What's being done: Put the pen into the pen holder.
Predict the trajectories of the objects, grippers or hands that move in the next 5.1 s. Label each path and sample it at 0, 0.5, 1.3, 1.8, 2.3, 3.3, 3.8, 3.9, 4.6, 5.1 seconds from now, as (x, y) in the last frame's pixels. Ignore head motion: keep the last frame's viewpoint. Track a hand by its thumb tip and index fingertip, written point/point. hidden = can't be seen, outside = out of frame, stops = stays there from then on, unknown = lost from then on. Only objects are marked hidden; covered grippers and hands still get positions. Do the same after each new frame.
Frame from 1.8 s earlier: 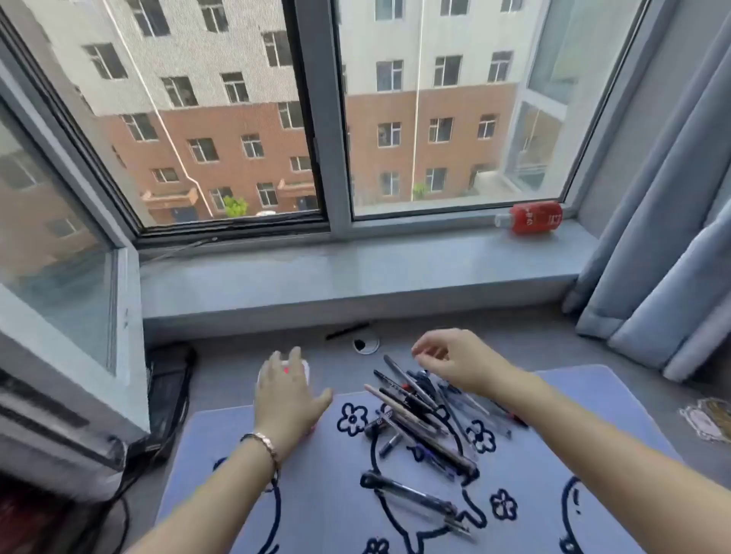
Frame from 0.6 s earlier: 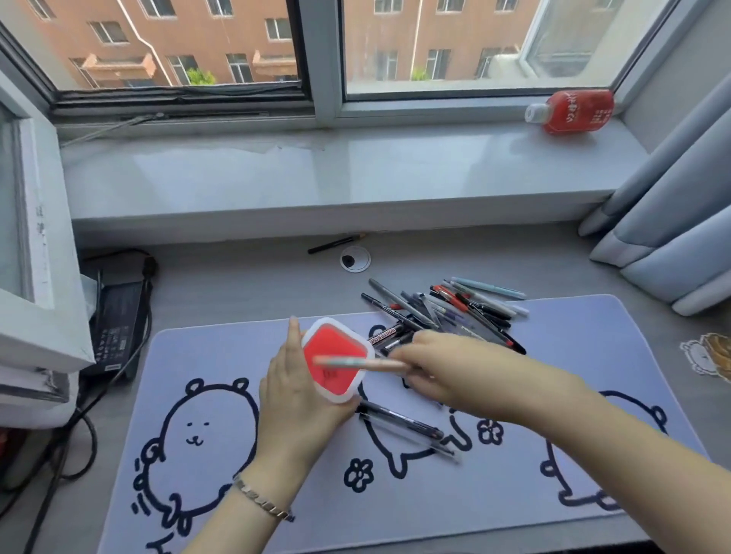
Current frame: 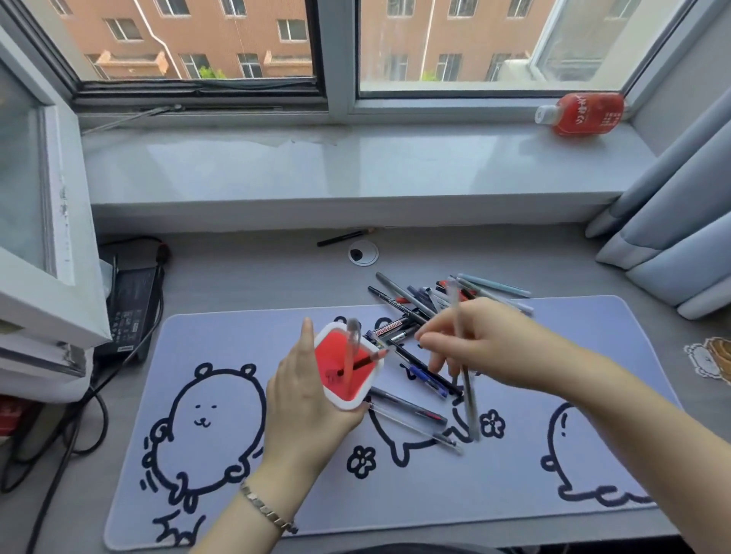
white pen holder with red interior: (346, 366) (347, 364) (292, 359) (292, 359) (292, 359) (292, 359) (323, 356) (355, 354) (531, 364) (461, 350)
peach pen: (351, 348) (341, 348) (285, 342) (285, 342) (285, 342) (304, 341) (312, 341) (342, 335) (528, 339) (456, 335)
clear pen with gold refill: (464, 360) (482, 341) (389, 397) (341, 339) (376, 346) (337, 341) (341, 353) (376, 352) (558, 369) (485, 343)
slim black pen: (428, 370) (428, 370) (428, 370) (428, 370) (428, 370) (428, 370) (428, 370) (429, 370) (431, 369) (417, 264)
clear pen with blue cap: (423, 377) (423, 377) (423, 377) (423, 377) (423, 377) (423, 377) (423, 377) (421, 375) (408, 360) (416, 282)
left hand: (364, 403)/(310, 317) (370, 398)/(314, 314) (364, 403)/(377, 369) (316, 370)/(326, 346) (339, 375)/(356, 343) (307, 364)/(278, 311) (354, 391)/(304, 334) (391, 397)/(335, 321) (380, 386)/(414, 369) (438, 259)/(456, 260)
right hand: (414, 335)/(411, 348) (464, 343)/(459, 315) (395, 398)/(406, 381) (401, 416)/(409, 422) (429, 329)/(418, 322) (346, 344)/(348, 338) (327, 408)/(355, 325) (350, 393)/(380, 323) (501, 404)/(553, 354) (441, 395)/(481, 329)

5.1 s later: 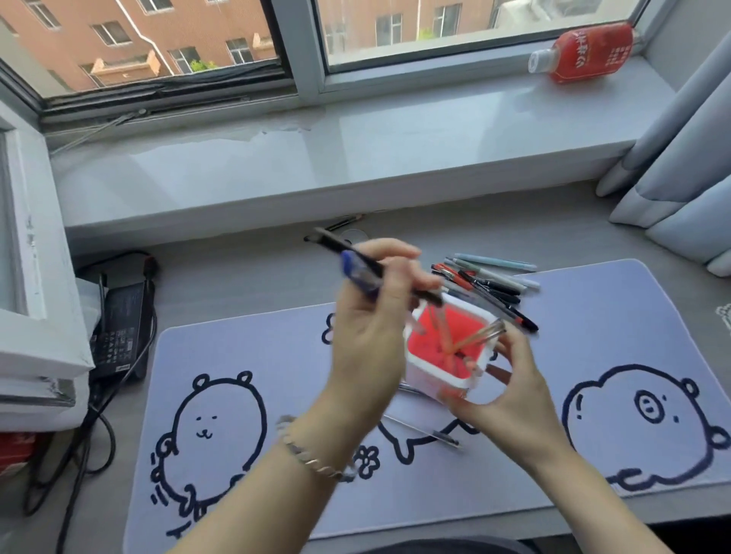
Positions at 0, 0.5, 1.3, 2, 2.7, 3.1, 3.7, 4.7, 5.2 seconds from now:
white pen holder with red interior: (450, 348) (511, 344) (516, 354) (513, 356) (458, 363) (472, 349) (523, 364) (477, 370) (441, 374)
peach pen: (443, 331) (498, 314) (505, 334) (501, 333) (448, 347) hidden hidden hidden hidden
clear pen with gold refill: (477, 337) (537, 353) (540, 362) (539, 365) (483, 371) (492, 350) (555, 362) (507, 366) (460, 368)
slim black pen: (377, 267) (511, 324) (517, 335) (514, 337) (459, 346) (473, 335) (529, 335) (480, 343) hidden
clear pen with blue cap: (377, 288) (465, 346) (328, 299) (340, 383) (338, 286) (415, 313) (490, 339) (444, 352) hidden
dark gel pen: (404, 386) (404, 386) (404, 386) (417, 390) (341, 256) (421, 293) (503, 331) (460, 340) hidden
thin clear pen: (423, 431) (423, 431) (423, 431) (423, 431) (423, 431) (423, 431) (393, 330) (347, 372) (382, 309)
left hand: (402, 258)/(420, 258) (473, 370)/(450, 281) (371, 341)/(390, 307) (397, 387)/(406, 378) (349, 256)/(361, 246) (450, 346)/(459, 302) (368, 342)/(374, 336) (334, 382)/(323, 385) (412, 320)/(414, 306)
right hand: (433, 397)/(473, 322) (484, 395)/(537, 324) (493, 401)/(547, 332) (494, 405)/(547, 337) (451, 411)/(485, 338) (457, 400)/(498, 326) (503, 405)/(556, 341) (468, 415)/(505, 342) (431, 422)/(459, 344)

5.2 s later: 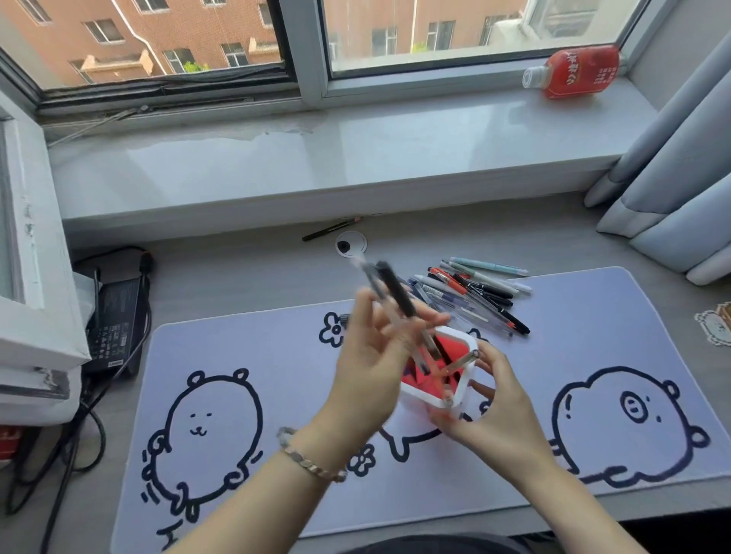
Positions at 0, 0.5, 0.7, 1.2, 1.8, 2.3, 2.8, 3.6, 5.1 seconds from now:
white pen holder with red interior: (439, 369) (491, 374) (538, 366) (541, 352) (480, 357) (421, 346) (468, 283) (516, 306) (442, 380)
black marker with white lettering: (377, 317) (377, 317) (377, 317) (378, 316) (340, 305) (382, 328) hidden hidden hidden
black capped pen: (395, 299) (395, 299) (395, 299) (414, 340) (347, 302) hidden hidden hidden hidden
black pencil-like pen: (331, 230) (331, 230) (331, 230) (331, 230) (331, 230) (331, 230) (332, 226) (391, 290) hidden
left hand: (414, 314)/(417, 300) (467, 366)/(491, 325) (404, 343)/(434, 315) (383, 350)/(399, 346) (343, 329)/(341, 321) (395, 301)/(374, 238) (336, 239)/(339, 225) (385, 283)/(382, 282) (442, 344)/(443, 309)
right hand: (428, 416)/(456, 341) (471, 422)/(503, 351) (516, 409)/(565, 350) (516, 389)/(567, 333) (463, 402)/(505, 336) (410, 389)/(439, 318) (452, 318)/(490, 261) (496, 346)/(545, 288) (420, 420)/(441, 343)

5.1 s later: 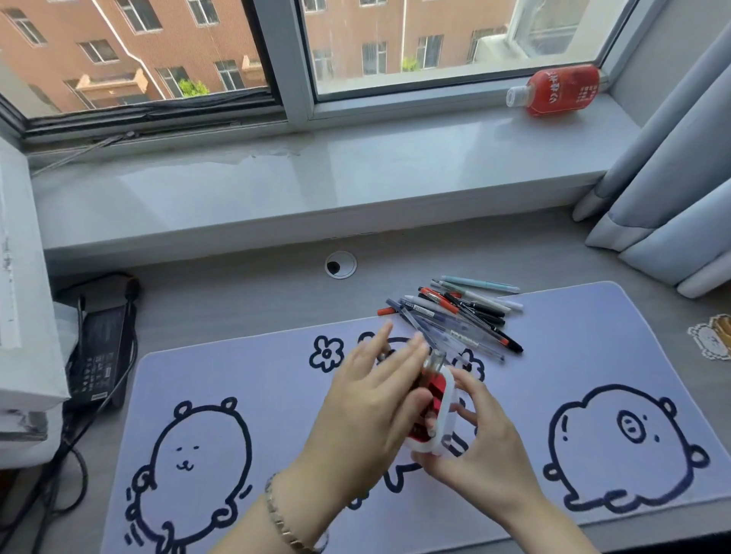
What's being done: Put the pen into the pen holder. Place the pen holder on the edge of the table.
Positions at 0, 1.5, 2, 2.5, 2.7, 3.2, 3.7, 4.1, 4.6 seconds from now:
white pen holder with red interior: (432, 411) (342, 373) (336, 371) (347, 373) (346, 373) (343, 371) (344, 374) (335, 374) (343, 372)
bunch of gray-blue pens: (440, 323) (440, 323) (435, 321) (431, 320) (429, 323) (422, 316) (362, 364) hidden hidden
left hand: (428, 379)/(430, 339) (361, 403)/(315, 317) (361, 401)/(326, 321) (358, 398)/(323, 314) (359, 399)/(324, 314) (358, 398)/(320, 318) (361, 396)/(310, 321) stops
right hand: (410, 455)/(431, 372) (426, 356)/(422, 369) (347, 333)/(347, 317) (468, 341)/(473, 327) (444, 347)/(458, 336) (439, 342)/(430, 349) (388, 350)/(391, 367) (337, 359)/(345, 315) (453, 334)/(466, 318)

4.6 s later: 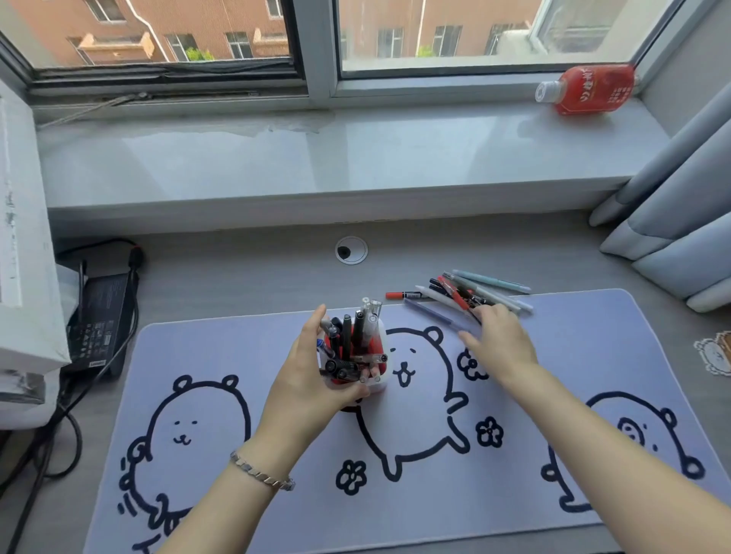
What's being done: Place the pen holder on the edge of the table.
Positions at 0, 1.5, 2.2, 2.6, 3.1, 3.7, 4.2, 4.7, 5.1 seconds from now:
white pen holder with red interior: (354, 359) (346, 363) (353, 363) (355, 362) (353, 362) (356, 361) (363, 367) (352, 364) (339, 363)
red gel pen: (463, 303) (344, 302) (442, 266) (401, 325) (376, 340) (372, 339) (366, 324) (365, 322) (371, 319)
black and white pen pair: hidden (478, 368) (478, 368) (478, 368) (451, 324) (431, 320) (434, 346) (357, 351) hidden
left hand: (371, 384)/(327, 303) (379, 384)/(339, 312) (376, 385)/(332, 307) (375, 384)/(332, 308) (375, 384)/(332, 305) (381, 388)/(340, 298) (366, 325)/(368, 311) (376, 392)/(334, 305) (365, 391)/(337, 307)
right hand: (463, 329)/(476, 314) (358, 336)/(339, 342) (431, 272)/(417, 256) (392, 319)/(398, 285) (457, 336)/(464, 311) (457, 341)/(451, 326) (462, 349)/(432, 338) (365, 321)/(378, 318) (331, 338)/(341, 273)

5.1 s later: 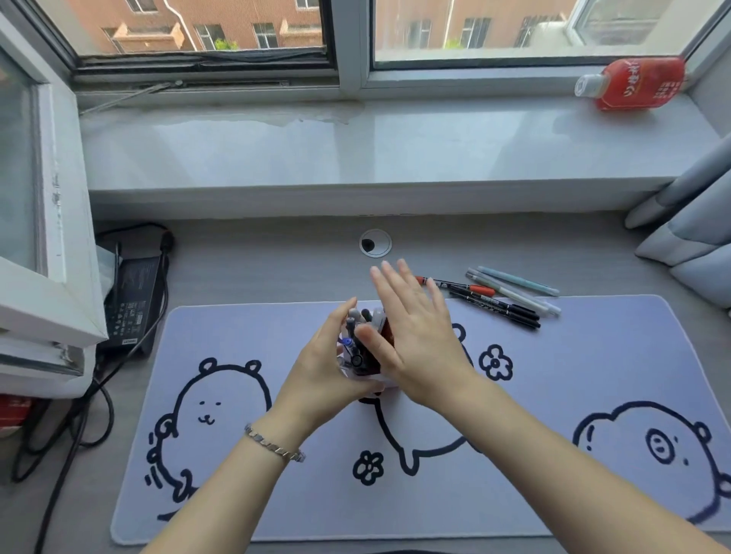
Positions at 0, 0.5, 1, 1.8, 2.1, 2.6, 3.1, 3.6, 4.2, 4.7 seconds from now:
white pen holder with red interior: (362, 354) (366, 352) (394, 349) (392, 344) (385, 341) (393, 341) (391, 338) (404, 339) (401, 348) (402, 349)
red gel pen: (398, 311) (404, 309) (410, 306) (412, 299) (410, 295) (405, 289) (405, 289) hidden hidden (404, 289)
pair of thin black markers: (496, 306) (496, 306) (487, 309) (429, 329) (407, 320) hidden hidden hidden hidden hidden
red-capped twin marker: (455, 287) (455, 287) (455, 287) (455, 287) (455, 287) (455, 287) (455, 287) (455, 269) (450, 324) (426, 342)
white pen with gray-green grip: (508, 291) (508, 291) (508, 291) (508, 291) (508, 291) (508, 291) (498, 275) (472, 285) (427, 288) (528, 330)
left hand: (387, 383)/(362, 299) (386, 380)/(370, 307) (403, 377)/(380, 296) (405, 371)/(383, 284) (406, 367)/(381, 285) (396, 366)/(383, 287) (399, 365)/(383, 287) (436, 364)/(415, 274) (415, 326)/(415, 302) (403, 324)/(412, 297)
right hand: (359, 328)/(369, 264) (363, 344)/(378, 280) (509, 330)/(508, 313) (457, 310)/(469, 326) (406, 292)/(409, 295) (457, 282)/(450, 266) (510, 295)/(511, 289) (478, 299)/(482, 311) (413, 313)/(429, 330) (536, 343)/(527, 328)

